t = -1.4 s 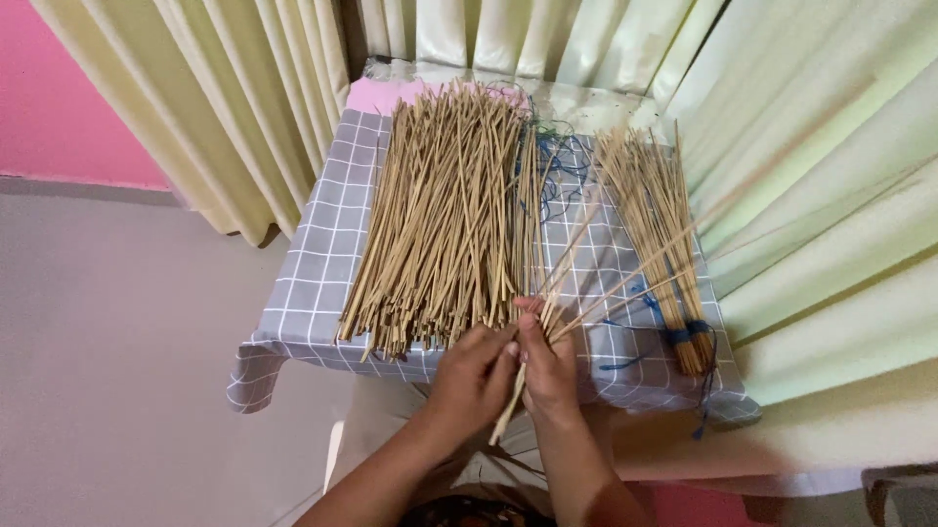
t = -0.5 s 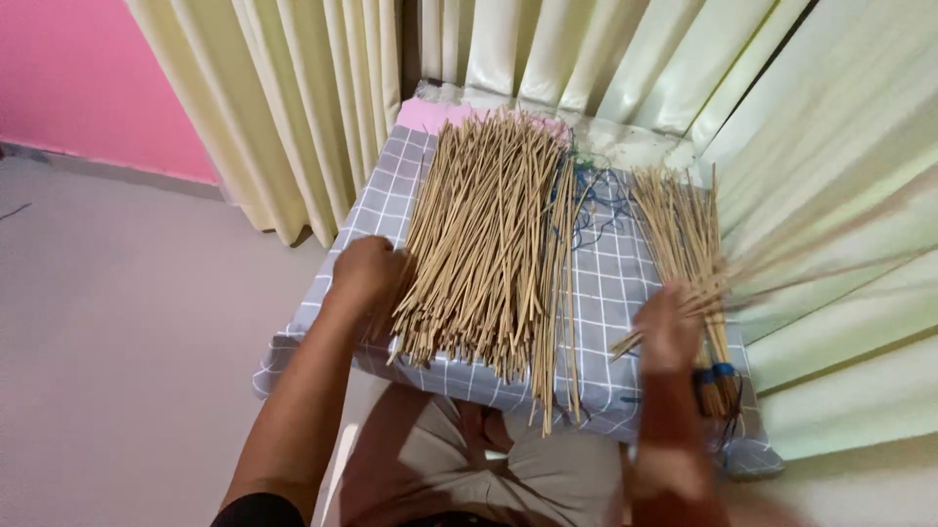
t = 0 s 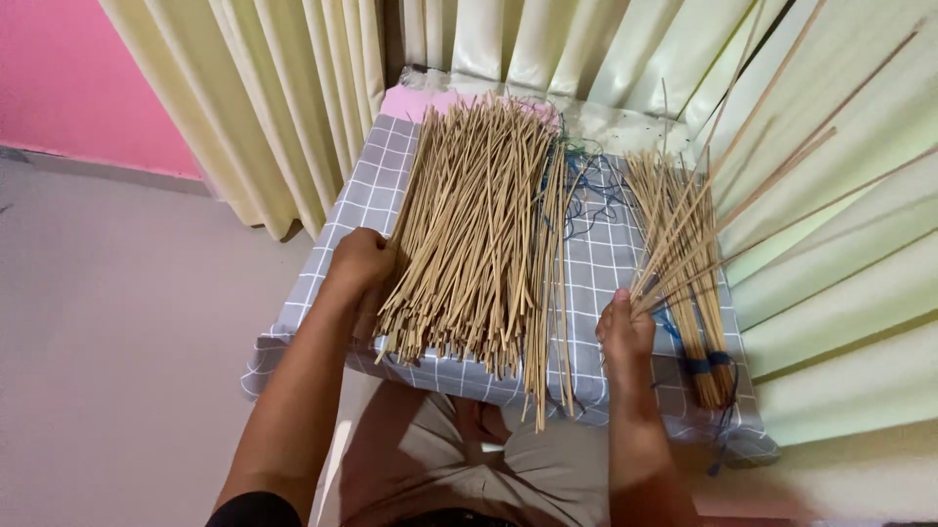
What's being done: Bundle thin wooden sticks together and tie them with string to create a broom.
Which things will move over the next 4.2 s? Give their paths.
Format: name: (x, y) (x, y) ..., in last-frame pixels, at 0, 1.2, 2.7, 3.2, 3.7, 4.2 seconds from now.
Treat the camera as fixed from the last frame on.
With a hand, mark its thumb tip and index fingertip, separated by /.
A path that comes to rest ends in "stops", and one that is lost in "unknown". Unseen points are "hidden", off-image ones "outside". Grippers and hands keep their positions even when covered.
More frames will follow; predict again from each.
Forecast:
bunch of thin wooden sticks: (725, 205) (672, 239) (709, 258) (713, 282) (749, 301) (772, 244)
left hand: (392, 249)/(386, 256) (514, 328)/(522, 316) (525, 342)/(529, 333) (521, 345)/(534, 344) (490, 370)/(497, 349) (392, 260)/(383, 269)
right hand: (626, 289)/(610, 323) (539, 318)/(526, 311) (584, 319)/(563, 321) (593, 318)/(570, 326) (655, 303)/(640, 306) (675, 277)/(651, 292)

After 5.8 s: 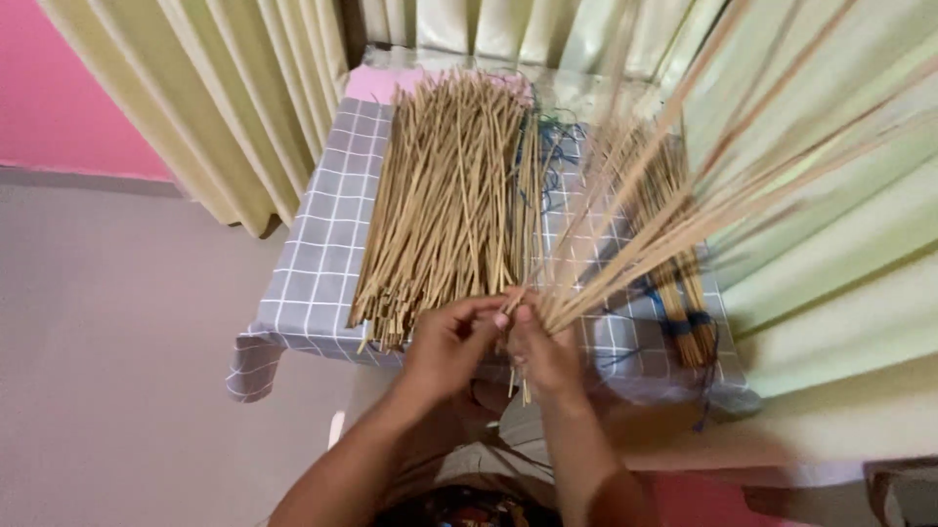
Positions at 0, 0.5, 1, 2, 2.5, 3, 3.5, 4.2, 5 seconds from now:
bunch of thin wooden sticks: (660, 212) (678, 219) (652, 244) (696, 176) (699, 175) (713, 178) (662, 208) (650, 210) (699, 226)
left hand: (498, 318)/(502, 297) (469, 312)/(478, 300) (513, 339)/(508, 323) (372, 242)/(363, 251) (359, 240)/(360, 245) (362, 240)/(365, 226) (507, 317)/(510, 297) (514, 328)/(512, 313) (490, 339)/(493, 308)
right hand: (529, 301)/(518, 292) (565, 301)/(548, 303) (527, 312)/(519, 314) (608, 260)/(593, 273) (606, 261)/(589, 275) (608, 262)/(590, 275) (532, 290)/(520, 300) (525, 304)/(516, 303) (585, 280)/(571, 287)

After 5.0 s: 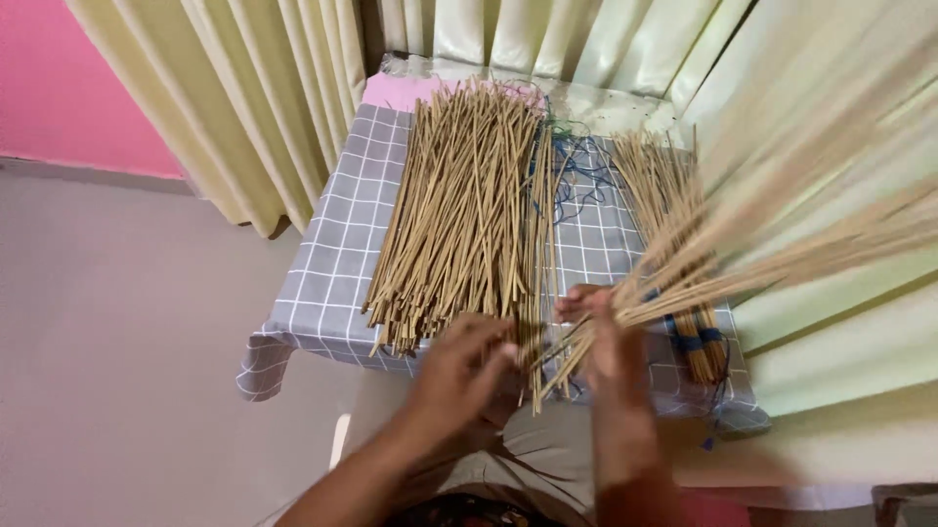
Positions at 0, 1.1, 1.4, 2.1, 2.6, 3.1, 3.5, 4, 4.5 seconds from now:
bunch of thin wooden sticks: (718, 242) (718, 178) (697, 174) (700, 171) (713, 177) (659, 197) (649, 205) (670, 212) (687, 211)
left hand: (508, 347)/(511, 316) (383, 251)/(374, 260) (385, 248)/(375, 261) (361, 255)/(343, 246) (347, 235)/(355, 232) (510, 315)/(513, 306) (527, 327)/(531, 316) (512, 322)/(515, 314) (521, 332)/(524, 324)
right hand: (603, 292)/(587, 298) (609, 283)/(599, 286) (601, 282)/(589, 286) (602, 283)/(591, 287) (609, 281)/(596, 284) (544, 296)/(532, 283) (529, 304)/(524, 300) (553, 297)/(537, 318) (551, 305)/(541, 316)

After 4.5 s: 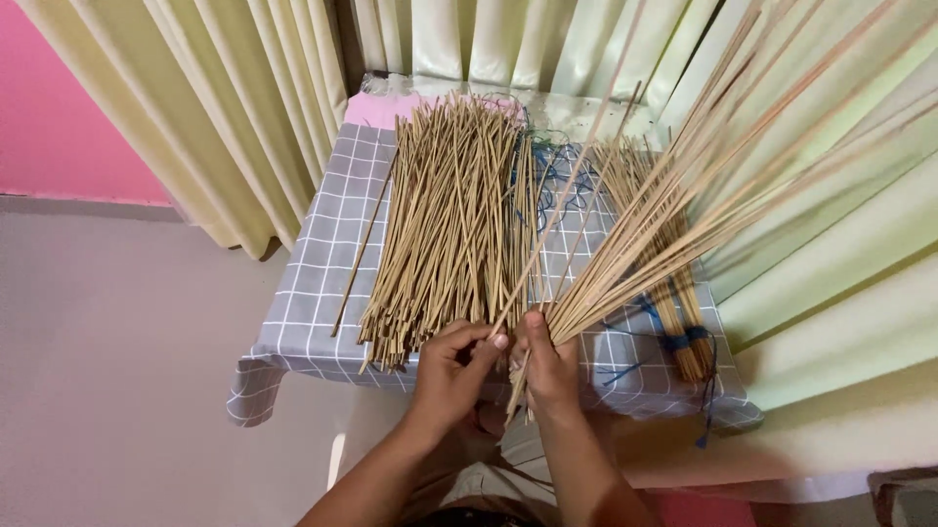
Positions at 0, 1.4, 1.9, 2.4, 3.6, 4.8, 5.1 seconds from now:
bunch of thin wooden sticks: (660, 212) (701, 196) (710, 201) (711, 201) (635, 199) (661, 199) (650, 201)
left hand: (504, 340)/(506, 332) (384, 264)/(377, 267) (370, 259)/(366, 263) (351, 246)/(344, 245) (503, 324)/(505, 317) (488, 331)/(492, 331) (502, 342)/(505, 338)
right hand: (534, 312)/(525, 323) (598, 291)/(586, 306) (601, 293)/(592, 305) (601, 293)/(592, 305) (506, 310)/(504, 315) (528, 302)/(524, 304) (508, 312)/(511, 312)

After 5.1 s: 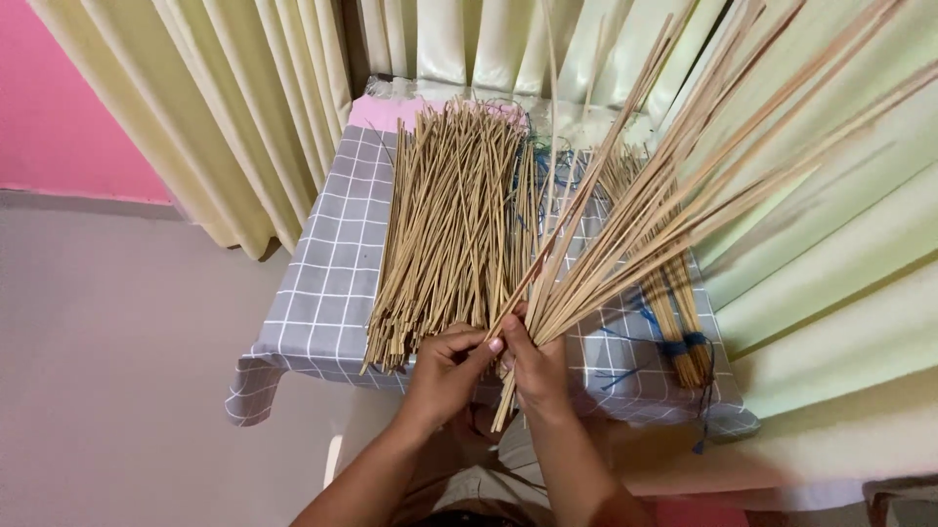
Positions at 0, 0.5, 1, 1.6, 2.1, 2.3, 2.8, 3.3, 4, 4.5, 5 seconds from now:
bunch of thin wooden sticks: (652, 205) (662, 213) (662, 211) (734, 213) (651, 167) (654, 164) (665, 197) (641, 190) (720, 185) (732, 202) (638, 218)
left hand: (504, 342)/(507, 337) (493, 333)/(500, 326) (508, 362)/(515, 328) (364, 251)/(361, 247) (388, 254)/(380, 254) (374, 253)/(369, 259) (404, 269)/(410, 258) (442, 290)/(445, 270) (389, 253)/(381, 262) (357, 246)/(356, 242) (476, 320)/(481, 312)
right hand: (510, 312)/(513, 312) (523, 308)/(517, 310) (516, 314)/(520, 307) (642, 261)/(632, 270) (571, 291)/(575, 293) (573, 290)/(577, 293) (553, 290)/(547, 287) (527, 323)/(519, 328) (603, 287)/(597, 294) (610, 290)/(603, 296) (503, 353)/(499, 343)

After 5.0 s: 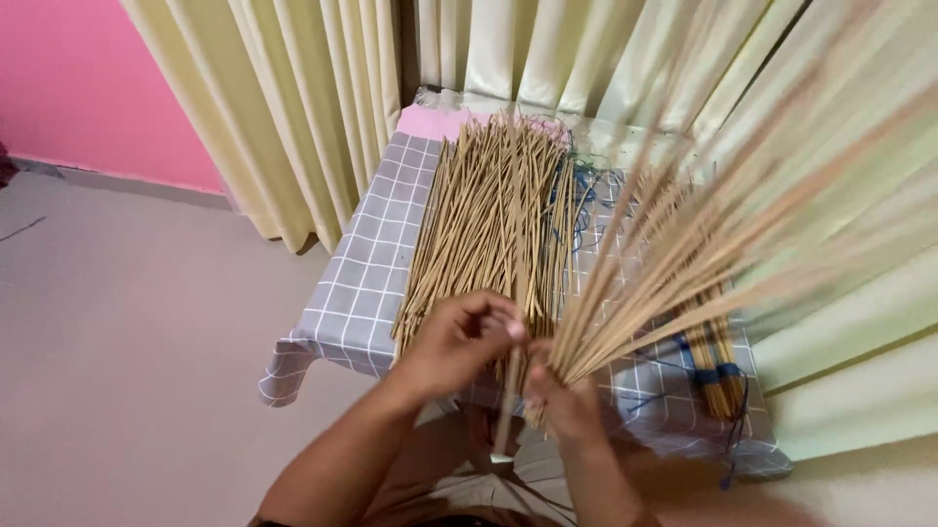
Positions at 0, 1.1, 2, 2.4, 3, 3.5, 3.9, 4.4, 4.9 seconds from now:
bunch of thin wooden sticks: (682, 242) (774, 234) (777, 232) (722, 218) (723, 219) (693, 217) (692, 226) (800, 267) (779, 219)
left hand: (513, 327)/(519, 320) (416, 254)/(401, 265) (387, 239)/(391, 238) (495, 317)/(507, 307) (525, 325)/(526, 315) (537, 349)/(537, 334) (549, 364)/(549, 344) (481, 347)/(480, 338) (403, 279)/(391, 278)
right hand: (535, 363)/(531, 353) (638, 312)/(633, 317) (642, 314)/(635, 319) (583, 312)/(574, 304) (576, 313)/(576, 313) (549, 319)/(543, 323) (540, 327)/(549, 317) (655, 300)/(642, 315) (641, 302)/(642, 299)

